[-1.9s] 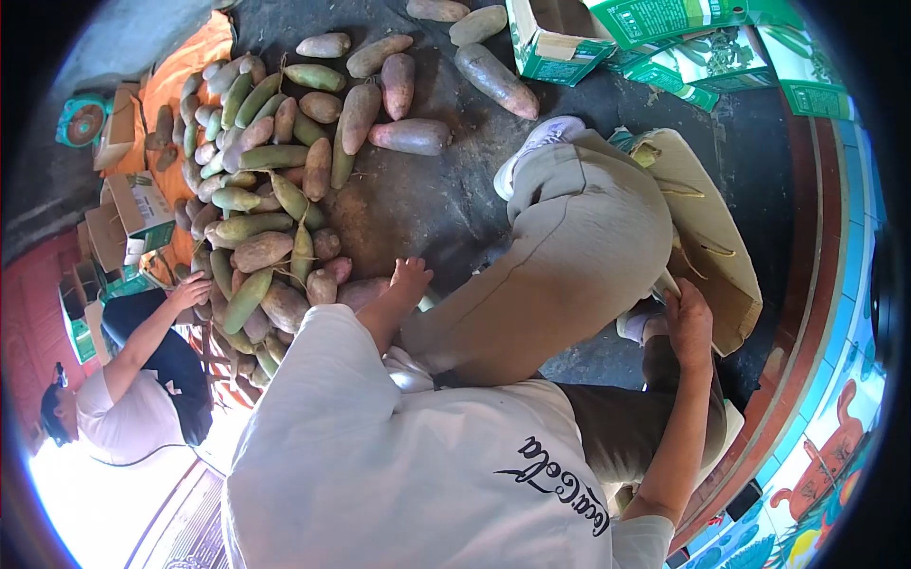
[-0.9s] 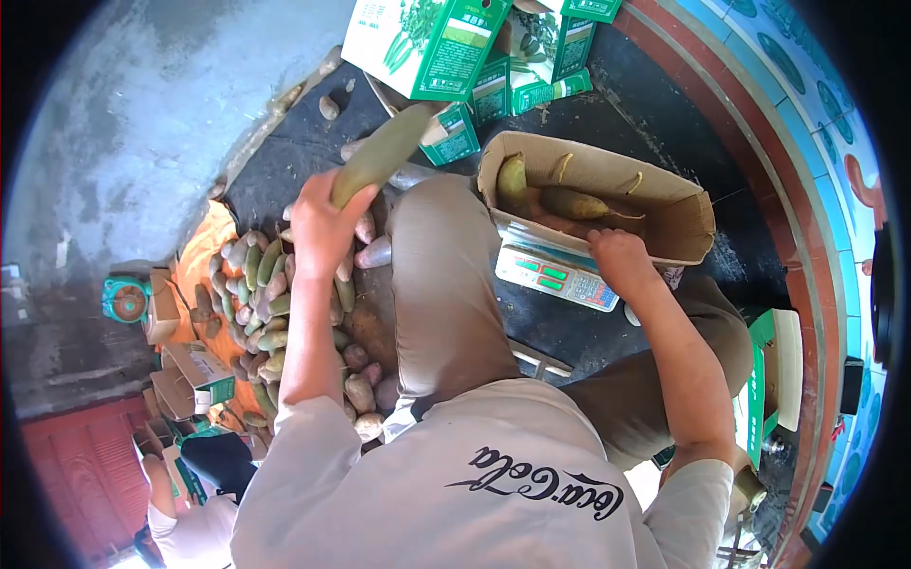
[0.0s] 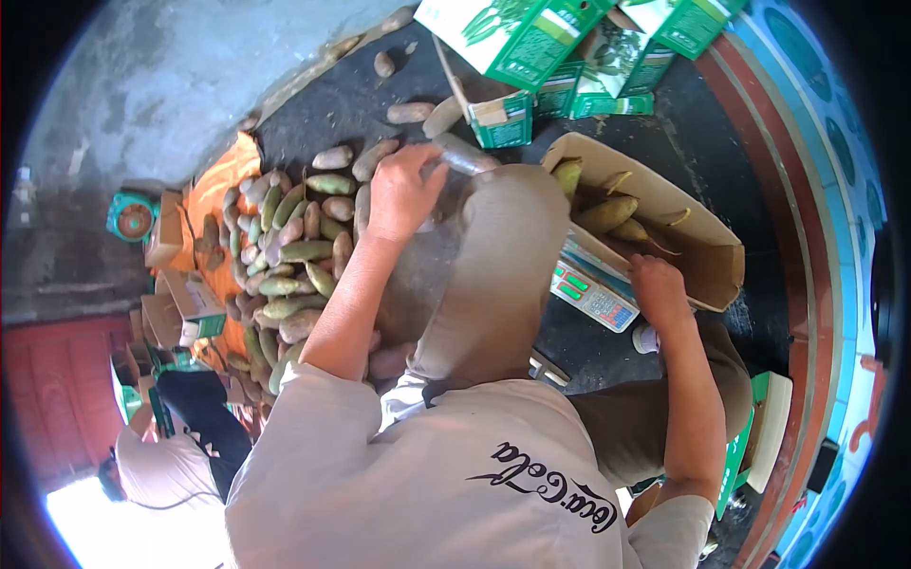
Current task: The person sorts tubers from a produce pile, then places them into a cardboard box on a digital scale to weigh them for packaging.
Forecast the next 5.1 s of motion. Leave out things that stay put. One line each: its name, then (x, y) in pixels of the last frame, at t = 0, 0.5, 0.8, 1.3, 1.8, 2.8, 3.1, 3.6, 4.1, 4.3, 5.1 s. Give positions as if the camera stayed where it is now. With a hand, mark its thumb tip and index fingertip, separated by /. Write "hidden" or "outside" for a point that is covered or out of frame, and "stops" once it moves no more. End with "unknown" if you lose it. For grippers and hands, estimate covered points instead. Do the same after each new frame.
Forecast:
small brown tuber: (353, 354) (353, 354) (353, 354) (364, 341) (368, 300) (685, 274) stops
green radish with long thin root: (335, 326) (335, 326) (335, 326) (335, 326) (335, 326) (335, 326) (335, 326) (335, 326) (336, 329) (337, 315) (368, 343)
left hand: (440, 168)/(437, 152) (395, 354)/(389, 340) (392, 352)/(381, 335) (363, 355)/(362, 342) (372, 298)/(350, 273) (655, 202)/(654, 150) (428, 157)/(422, 135) (372, 344)/(367, 336) (351, 324)/(341, 309) (349, 311)/(332, 293) (380, 331)/(381, 328)

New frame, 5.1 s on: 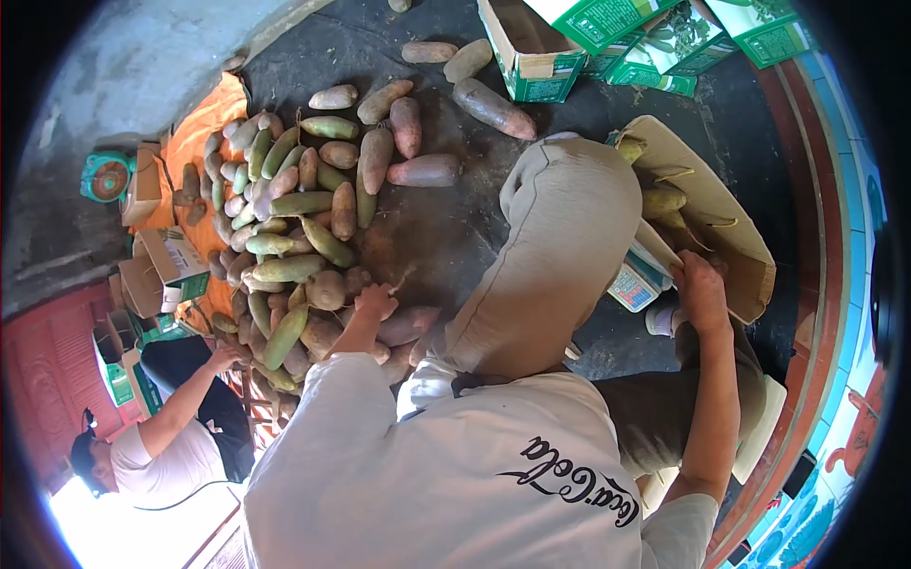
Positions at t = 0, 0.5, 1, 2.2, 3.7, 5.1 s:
green radish with long thin root: (370, 306) (347, 300) (423, 130) (669, 231) stops
plump brown tuber: (326, 290) (326, 290) (326, 290) (326, 290) (326, 290) (409, 237)
large pale brown tuber: (323, 336) (323, 336) (323, 336) hidden (351, 301) hidden
left hand: (387, 296)/(387, 292) (365, 267)/(361, 271) (396, 113)/(420, 126) (664, 86)/(662, 73) (384, 314)/(386, 289) (426, 248)/(431, 235)
right hand: (676, 269)/(682, 263) (674, 273)/(680, 269) (682, 282)/(682, 275) (754, 281)/(753, 274) (720, 275)/(713, 266) (703, 257)/(700, 245)

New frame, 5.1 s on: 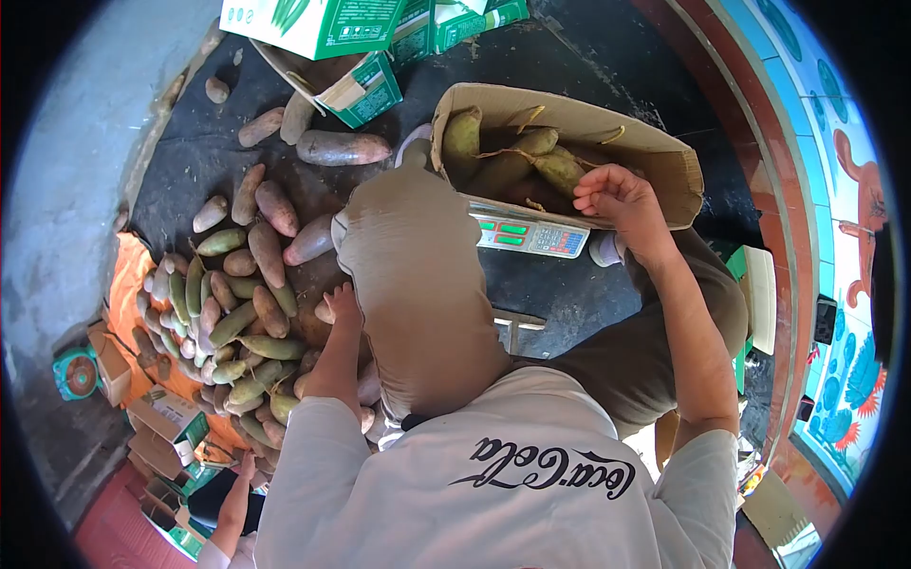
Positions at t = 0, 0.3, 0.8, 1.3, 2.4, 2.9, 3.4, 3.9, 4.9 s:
plump brown tuber: (329, 309) (331, 319) (309, 289) (255, 149) (518, 178) stops
left hand: (354, 303)/(352, 289) (350, 306)/(347, 298) (331, 285)/(310, 281) (235, 177)/(191, 156) (542, 125)/(526, 77) (514, 109)/(505, 86) (515, 111)/(506, 88) (515, 114)/(511, 99) (520, 115)/(519, 103)
right hand: (592, 195)/(583, 185) (591, 195)/(582, 185) (602, 189)/(600, 172) (648, 178)/(650, 163) (675, 166)/(668, 166) (672, 162)/(664, 162) (757, 209)/(753, 198) (658, 314)/(658, 310) (697, 378)/(705, 369)

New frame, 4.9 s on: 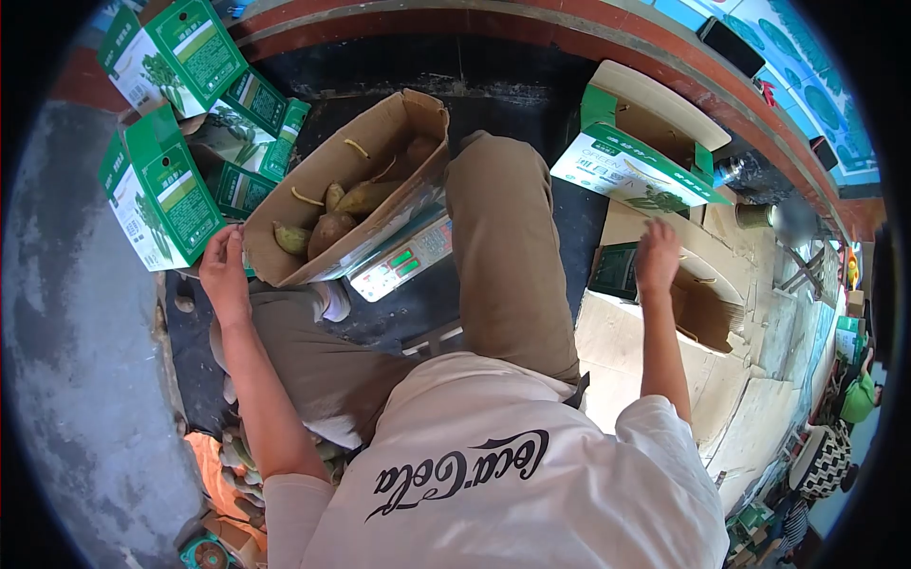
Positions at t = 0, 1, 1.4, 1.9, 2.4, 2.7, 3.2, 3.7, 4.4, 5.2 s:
printed cardboard box with yellow cord handles: (676, 292) (634, 267) (638, 285) (637, 50) (73, 323) (83, 345) (160, 369) (191, 340) (224, 360) (215, 375)
left hand: (234, 233)/(236, 225) (235, 238)/(235, 233) (237, 235)/(238, 230) (336, 306)/(286, 242) (200, 318)/(117, 312) (128, 428)/(108, 425) (185, 409)/(177, 403) (193, 374)/(191, 372) (235, 375)/(237, 376) (236, 381)/(226, 378)
right hand: (649, 235)/(649, 220) (654, 217)/(659, 211) (692, 228)/(698, 214) unknown

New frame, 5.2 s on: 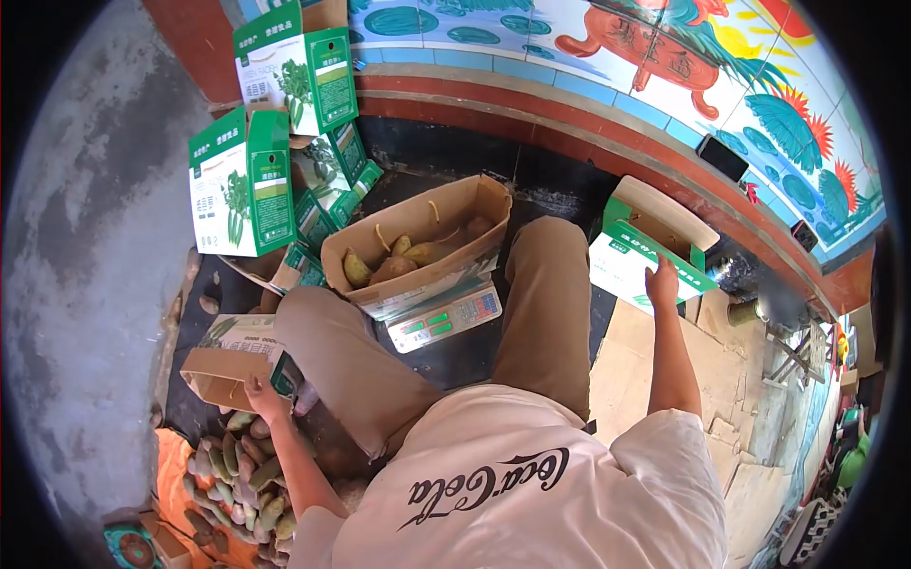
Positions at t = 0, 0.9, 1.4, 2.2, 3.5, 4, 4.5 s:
long green radish: (401, 246) (401, 246) (401, 246) (401, 246) (586, 289) hidden hidden
small brown tuber: (478, 228) (478, 228) (478, 228) (478, 228) (617, 358) hidden hidden
green radish with long thin root: (431, 252) (431, 252) (431, 252) (431, 252) (600, 332) (651, 462) hidden
plump brown tuber: (394, 269) (394, 269) (394, 269) (394, 269) (568, 304) (640, 437) hidden
open cardboard box with yellow cord handles: (417, 246) (417, 246) (417, 246) (416, 239) (613, 315) (666, 445) (684, 429)
green and white carton with open flaps: (651, 249) (651, 248) (589, 212) (549, 200) stops
left hand: (260, 375)/(249, 370) (271, 276)/(262, 256) (368, 260)/(369, 249) (384, 291)/(379, 292) (550, 314)/(552, 307) (658, 368)/(663, 365) (424, 211)/(427, 202)
right hand: (649, 270)/(659, 254) (660, 251)/(659, 250) (573, 222)/(572, 221) (472, 181)/(473, 165) (649, 314)/(655, 316) (700, 455)/(696, 457) (679, 300)/(681, 287)

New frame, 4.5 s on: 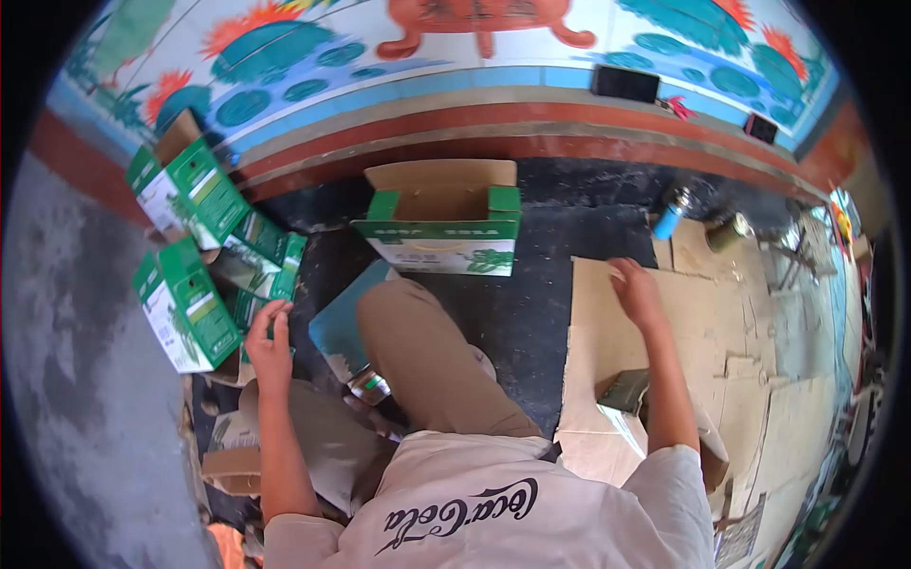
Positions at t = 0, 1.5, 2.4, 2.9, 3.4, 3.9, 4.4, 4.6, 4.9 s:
green and white carton with open flaps: (441, 220) (296, 279) (261, 370) (266, 336) (273, 339) (282, 338) (276, 336) (270, 337) (274, 324)
large pale brown tuber: hidden hidden (336, 552) (336, 552) (326, 538) (275, 525) stops
smooth green radish: hidden hidden outside outside outside outside (352, 562) (334, 548) (249, 501)
left hand: (281, 315)/(283, 303) (220, 376)/(226, 373) (220, 383)/(223, 381) (243, 448)/(249, 445) (363, 539)/(356, 541) (353, 563)/outside (344, 555)/(356, 561) (328, 554)/(341, 555) (248, 522)/(263, 523)
right hand: (615, 278)/(613, 262) (346, 249)/(339, 248) (330, 409)/(317, 405) (322, 331)/(304, 325) (320, 317)/(311, 313) (324, 305)/(314, 300) (319, 310)/(314, 305) (317, 324)/(311, 320) (318, 333)/(317, 329)

